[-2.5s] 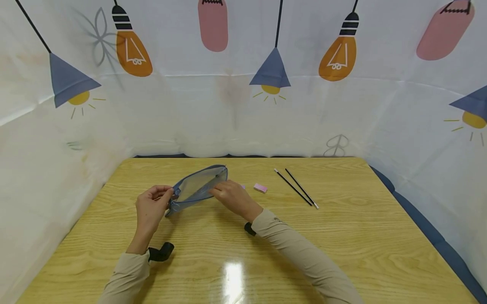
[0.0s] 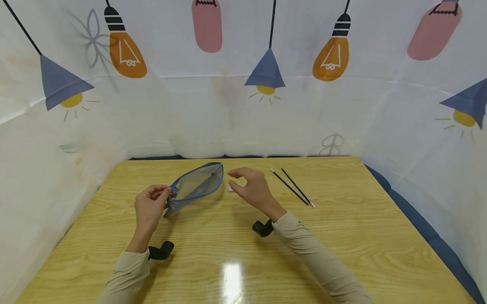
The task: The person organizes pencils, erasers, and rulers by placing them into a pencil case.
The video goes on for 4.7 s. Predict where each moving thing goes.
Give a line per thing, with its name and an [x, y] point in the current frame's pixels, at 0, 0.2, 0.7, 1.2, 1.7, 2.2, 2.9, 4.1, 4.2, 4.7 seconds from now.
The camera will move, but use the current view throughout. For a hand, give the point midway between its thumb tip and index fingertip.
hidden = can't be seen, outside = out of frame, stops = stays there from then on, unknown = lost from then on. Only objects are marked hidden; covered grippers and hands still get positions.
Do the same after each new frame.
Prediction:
right hand: [228, 179] [235, 175] [248, 174] [256, 178] [257, 184] [260, 188] [261, 191] [260, 190] stops

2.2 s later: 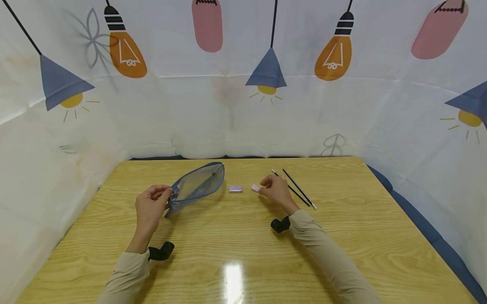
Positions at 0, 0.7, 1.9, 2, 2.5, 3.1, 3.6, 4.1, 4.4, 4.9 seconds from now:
pink eraser: [257, 188] [257, 189] [257, 189] [257, 189] [257, 185] [257, 182] [256, 181] [249, 180] [244, 182] [234, 183]
right hand: [261, 189] [262, 192] [261, 191] [261, 191] [260, 188] [260, 185] [260, 183] [254, 183] [249, 184] [239, 185]

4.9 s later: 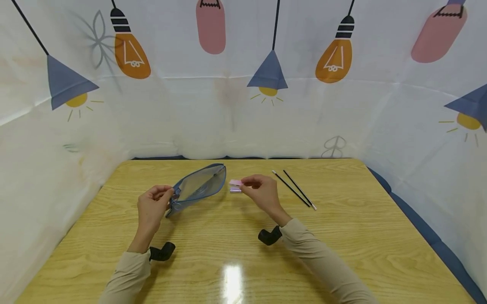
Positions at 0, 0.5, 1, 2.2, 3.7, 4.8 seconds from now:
pink eraser: [236, 182] [224, 186] [222, 187] [215, 187] [205, 189] [199, 191]
right hand: [241, 185] [229, 188] [226, 190] [218, 190] [206, 191] [200, 193]

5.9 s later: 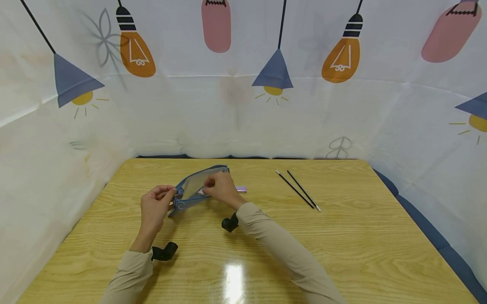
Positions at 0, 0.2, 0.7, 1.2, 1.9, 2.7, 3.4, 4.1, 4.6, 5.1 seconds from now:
right hand: [202, 189] [201, 189] [202, 187] [205, 186] [220, 182] [232, 180] [239, 181] [243, 184] [244, 188] [244, 189]

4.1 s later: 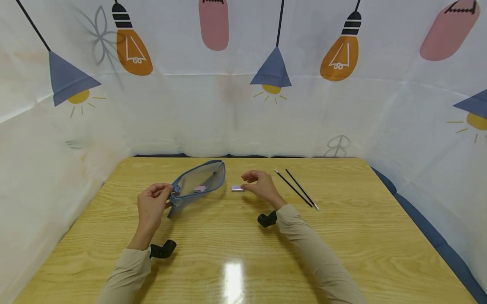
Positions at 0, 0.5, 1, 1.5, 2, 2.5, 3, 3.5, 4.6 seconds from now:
blue mesh pencil case: [197, 182] [198, 182] [199, 183] [199, 183] [199, 183] [199, 184] [200, 184] [200, 184] [207, 184]
light purple eraser: [237, 188] [237, 188] [237, 188] [238, 188] [238, 188] [239, 188] [242, 186] [242, 182] [243, 176]
left hand: [169, 188] [170, 188] [170, 189] [171, 188] [171, 188] [171, 188] [171, 188] [172, 188] [180, 188]

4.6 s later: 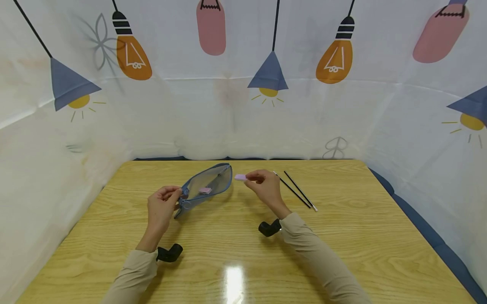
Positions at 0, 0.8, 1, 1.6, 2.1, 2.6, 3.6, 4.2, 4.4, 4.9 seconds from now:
light purple eraser: [240, 177] [228, 179] [225, 180] [218, 185] [216, 187] [214, 187] [211, 191] stops
right hand: [246, 180] [233, 181] [230, 182] [222, 187] [220, 188] [217, 188] stops

